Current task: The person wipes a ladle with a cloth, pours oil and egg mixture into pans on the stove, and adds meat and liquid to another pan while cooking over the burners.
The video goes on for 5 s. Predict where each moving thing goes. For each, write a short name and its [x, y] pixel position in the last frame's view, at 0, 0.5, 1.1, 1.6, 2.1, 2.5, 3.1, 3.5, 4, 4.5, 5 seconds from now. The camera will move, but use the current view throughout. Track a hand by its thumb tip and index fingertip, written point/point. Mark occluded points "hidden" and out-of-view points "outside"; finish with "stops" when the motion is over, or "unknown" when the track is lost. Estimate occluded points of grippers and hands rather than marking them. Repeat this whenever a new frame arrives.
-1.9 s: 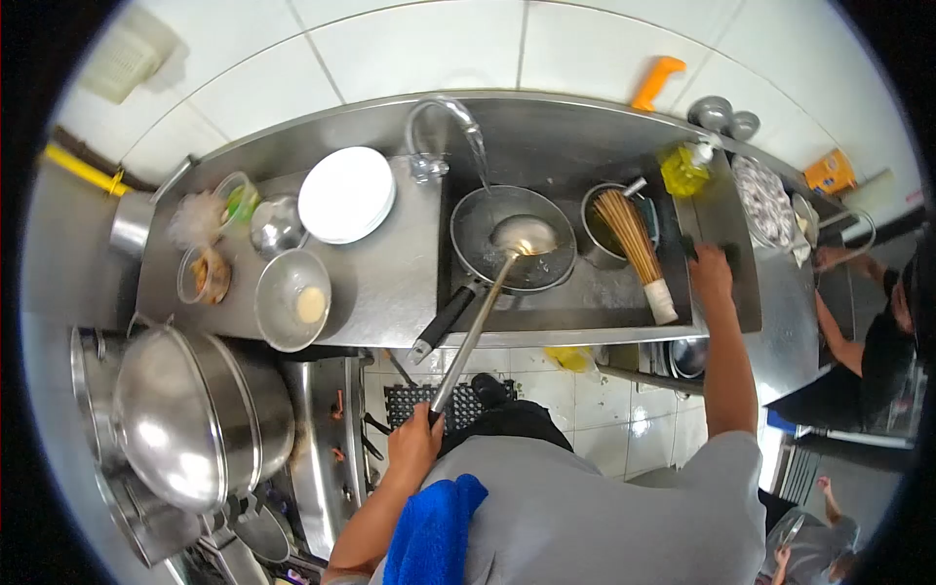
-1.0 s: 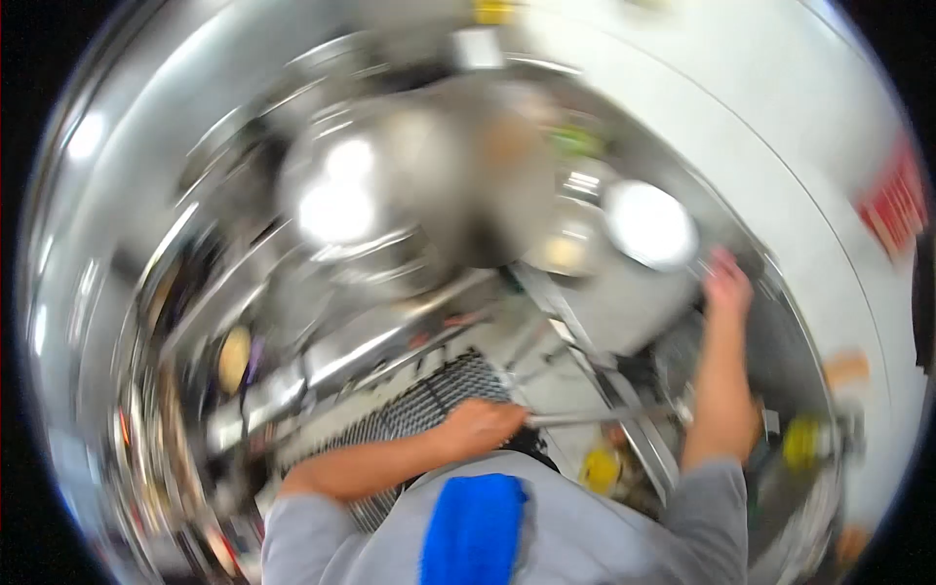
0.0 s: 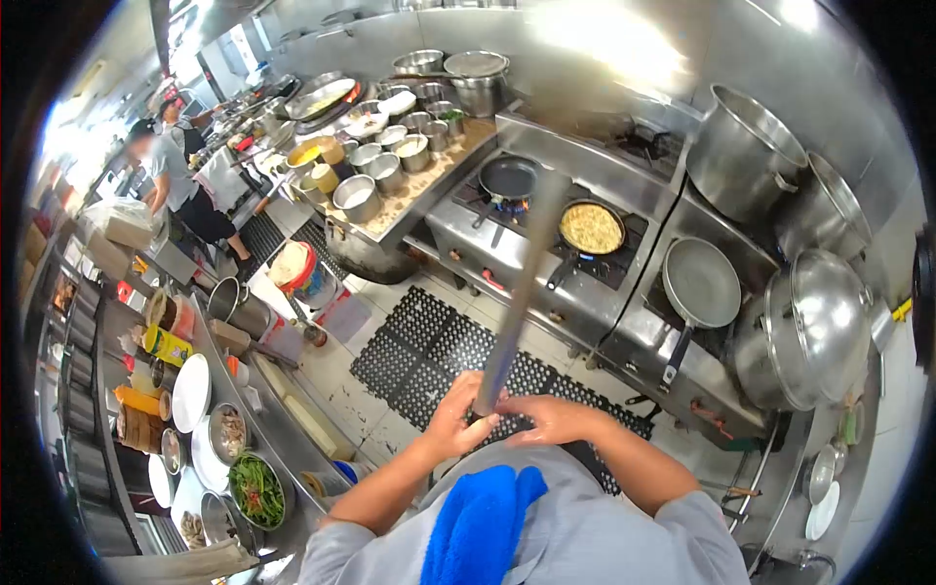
long steel ladle: [541, 234] [412, 319] [349, 270] [272, 353] [237, 462] [219, 472] [234, 488] [252, 464] [240, 470] [174, 339] [499, 45]
long off-white cloth: [183, 563] [183, 563] [183, 563] [150, 577] [140, 537] [132, 553] [153, 576] outside [138, 569] [154, 516] hidden
left hand: [497, 419]/[499, 396] [429, 400]/[426, 396] [322, 397]/[317, 402] [186, 553]/[183, 576] [192, 513]/[186, 518] [197, 542]/[190, 543] outside [219, 583]/[213, 571] [202, 568]/[183, 541] [210, 512]/[192, 480] [375, 396]/[381, 402]
right hand: [510, 440]/[497, 413] [489, 345]/[494, 334] [431, 263]/[430, 273] [355, 303]/[349, 306] [283, 374]/[273, 389] [270, 371]/[255, 391] [272, 365]/[263, 390] [283, 331]/[274, 353] [291, 345]/[283, 367] [268, 313]/[251, 315] [507, 98]/[522, 85]

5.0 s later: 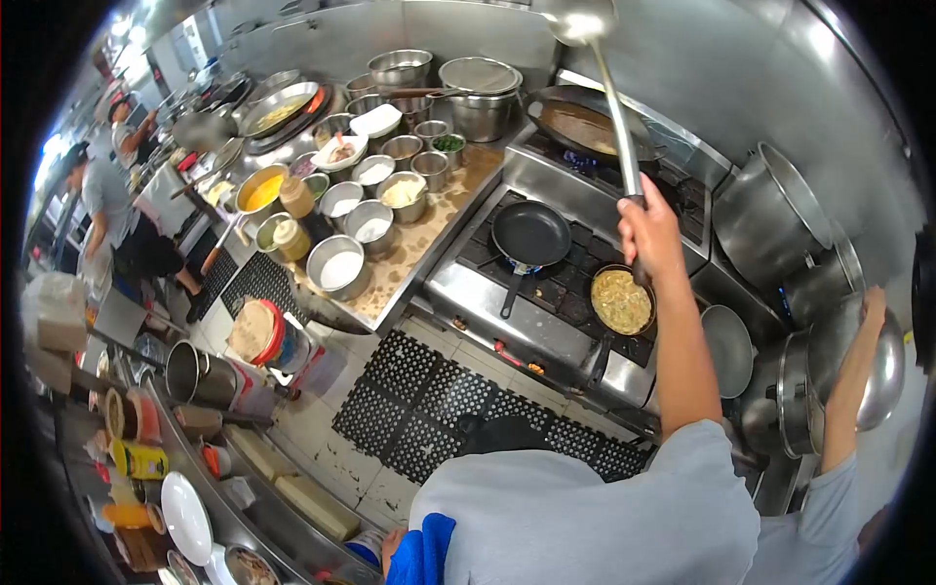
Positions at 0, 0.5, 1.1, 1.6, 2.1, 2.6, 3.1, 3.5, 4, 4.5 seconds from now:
long steel ladle: [613, 102] [622, 144] [606, 146] [611, 154] [636, 193] [594, 263] [571, 254] [593, 251] [601, 240] [624, 139]
left hand: [406, 513]/[410, 513] [394, 498]/[397, 501] [408, 516]/[404, 515] [399, 512]/[396, 508] [395, 507]/[397, 508] [391, 506]/[392, 506] [396, 512]/[397, 511] [396, 511]/[398, 509] [389, 500]/[392, 501] [394, 505]/[398, 507]
right hand: [623, 204]/[632, 174] [628, 183]/[631, 184] [611, 179]/[614, 181] [626, 176]/[632, 182] [671, 249]/[666, 246] [628, 326]/[625, 317] [596, 311]/[595, 302] [618, 313]/[617, 295] [647, 304]/[633, 295] [651, 190]/[644, 184]

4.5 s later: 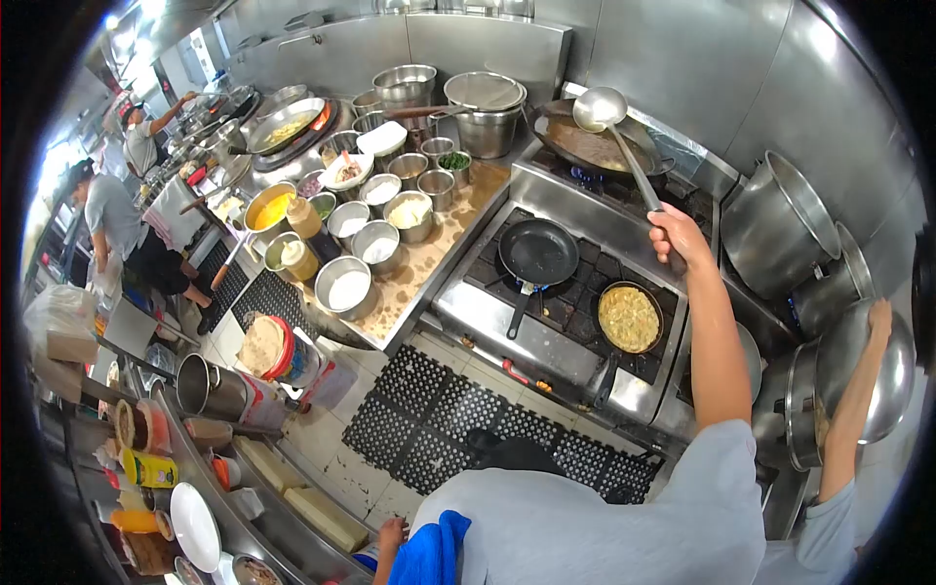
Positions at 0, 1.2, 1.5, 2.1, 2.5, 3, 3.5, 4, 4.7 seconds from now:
long steel ladle: [629, 155] [645, 176] [702, 295] [669, 351] stops
small black omelette pan: [629, 319] [629, 319] [629, 319] [629, 319] [629, 319] [632, 321] [510, 451] [413, 509] [365, 502]
round omelette: [629, 319] [629, 319] [629, 319] [629, 319] [629, 319] [632, 320] [509, 452] [411, 509] [365, 503]
left hand: [401, 519]/[406, 521] [408, 507]/[404, 505] [396, 502]/[398, 507] [384, 518]/[385, 519] [386, 546]/[387, 547] outside [450, 583]/[453, 582] outside outside
right hand: [655, 212]/[649, 205] [656, 261]/[666, 245] [678, 386]/[697, 371] [650, 407]/[663, 401] [606, 376]/[600, 379] [610, 368]/[606, 375] [562, 505]/[564, 505] [479, 534]/[487, 535] [428, 504]/[442, 497]

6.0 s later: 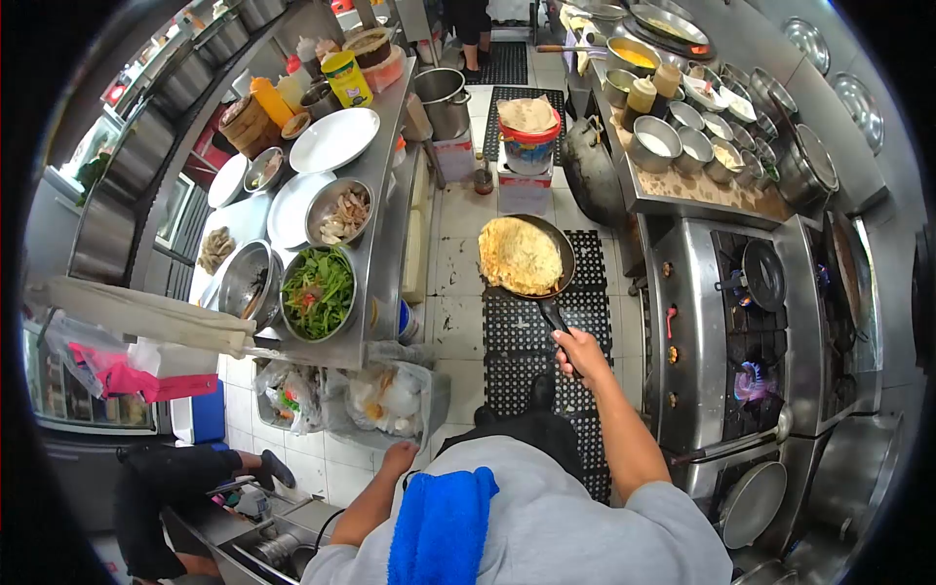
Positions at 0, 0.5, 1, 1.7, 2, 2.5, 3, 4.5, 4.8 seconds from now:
small black omelette pan: [529, 259] [545, 267] [670, 318] [768, 379] stops
round omelette: [519, 256] [541, 259] [669, 317] [768, 378] stops
left hand: [417, 449]/[415, 451] [421, 470]/[415, 467] [446, 421]/[442, 421] [508, 352]/[502, 353] [485, 312]/[480, 314] [494, 242]/[489, 247] [493, 271]/[489, 272] [535, 244]/[528, 248] [536, 254]/[531, 257]
right hand: [557, 335]/[560, 344] [578, 354]/[579, 349] [660, 404]/[659, 401] [736, 394]/[727, 395] [732, 408]/[721, 407] [606, 384]/[601, 396] [744, 286]/[730, 283] [739, 287]/[728, 288] [703, 401]/[703, 408]

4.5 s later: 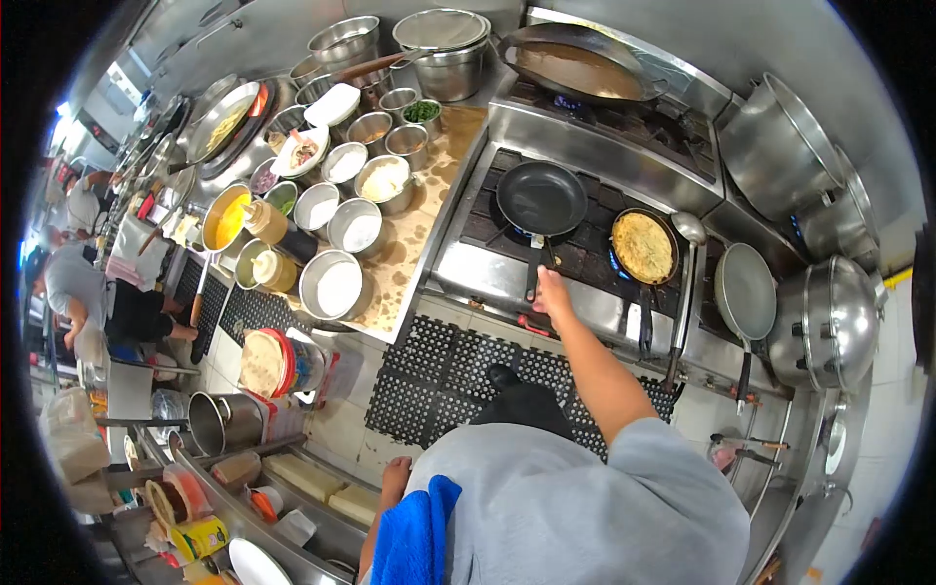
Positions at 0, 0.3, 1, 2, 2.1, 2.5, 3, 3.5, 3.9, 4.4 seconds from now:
long steel ladle: [687, 290] [687, 290] [711, 289] [596, 249] [537, 288] [299, 194] [219, 274] [240, 277] [246, 228] [243, 235]
left hand: [407, 459]/[408, 461] [418, 464]/[418, 463] [544, 268]/[545, 282] [485, 304]/[490, 323] [478, 330]/[477, 348] [380, 391]/[385, 401] [385, 448]/[386, 453] [361, 400]/[359, 401] [373, 424]/[373, 430] [366, 439]/[365, 435]
right hand: [543, 268]/[536, 277] [635, 368]/[641, 365] [690, 359]/[690, 365] [626, 415]/[631, 399] [618, 427]/[621, 401] [377, 367]/[362, 332] [264, 358]/[263, 320] [284, 373]/[286, 335] [241, 298]/[245, 272] [235, 289]/[241, 269]

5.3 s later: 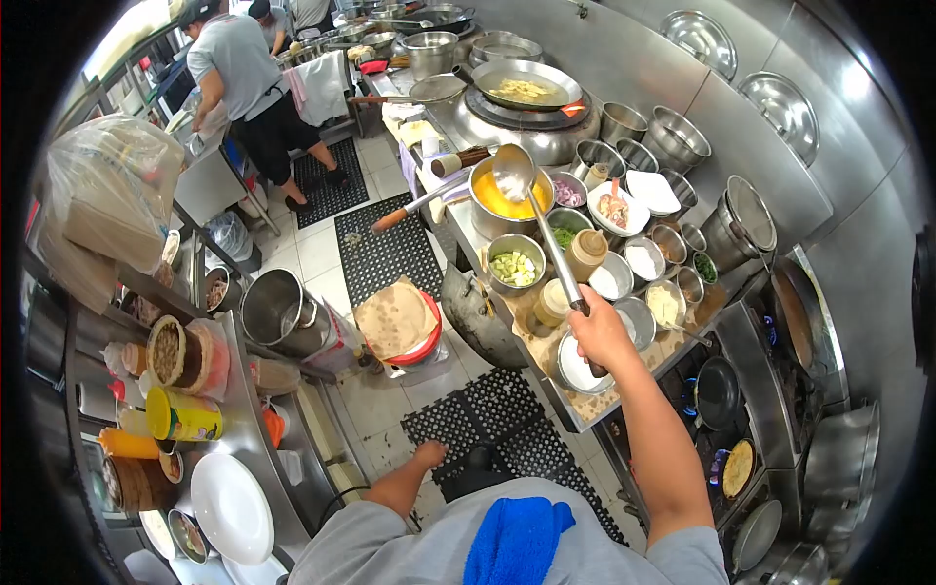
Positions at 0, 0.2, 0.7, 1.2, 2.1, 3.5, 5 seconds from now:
long steel ladle: [544, 228] [535, 235] [539, 242] [553, 237] [583, 258] [691, 559] [761, 442]
left hand: [447, 449]/[442, 459] [447, 446]/[443, 457] [441, 454]/[440, 455] [443, 453]/[436, 458] [446, 477]/[444, 474] [496, 567]/[490, 568] [693, 441]/[688, 448]
right hand: [575, 316]/[577, 293] [564, 313]/[561, 298] [556, 302]/[555, 298] [583, 292]/[571, 290] [618, 321]/[605, 317] outside [749, 499]/[746, 489]

